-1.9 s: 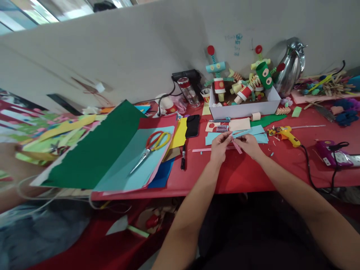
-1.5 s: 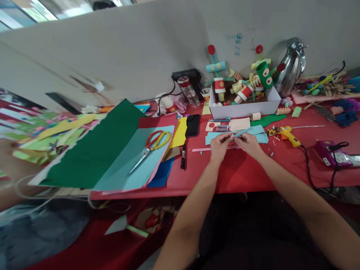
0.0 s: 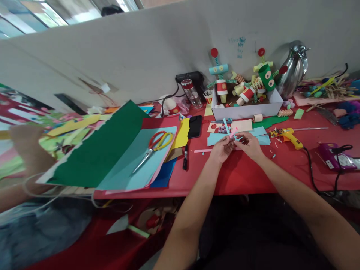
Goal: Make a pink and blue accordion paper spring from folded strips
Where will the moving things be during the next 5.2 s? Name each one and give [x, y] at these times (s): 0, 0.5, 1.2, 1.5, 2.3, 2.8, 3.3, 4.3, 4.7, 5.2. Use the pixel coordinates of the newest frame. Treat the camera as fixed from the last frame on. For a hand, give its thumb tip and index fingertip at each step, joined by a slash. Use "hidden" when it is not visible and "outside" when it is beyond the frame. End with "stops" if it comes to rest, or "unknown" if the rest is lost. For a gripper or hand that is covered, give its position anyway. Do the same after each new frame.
pink and blue folded paper strips: [232, 138] [236, 140] [238, 136] [237, 138] [236, 139] [236, 139] [237, 138] [239, 139] stops
left hand: [232, 136]/[228, 138] [235, 139]/[232, 141] [238, 136]/[235, 135] [236, 139]/[234, 135] [237, 140]/[235, 135] [237, 140]/[233, 137] [239, 138]/[234, 136] [240, 141]/[236, 138] [239, 141]/[235, 138] [239, 141]/[237, 139]
right hand: [235, 142]/[235, 136] [235, 142]/[235, 143] [239, 137]/[237, 139] [238, 138]/[236, 140] [237, 138]/[235, 140] [237, 139]/[235, 140] [239, 139]/[238, 143] [240, 139]/[241, 140] stops

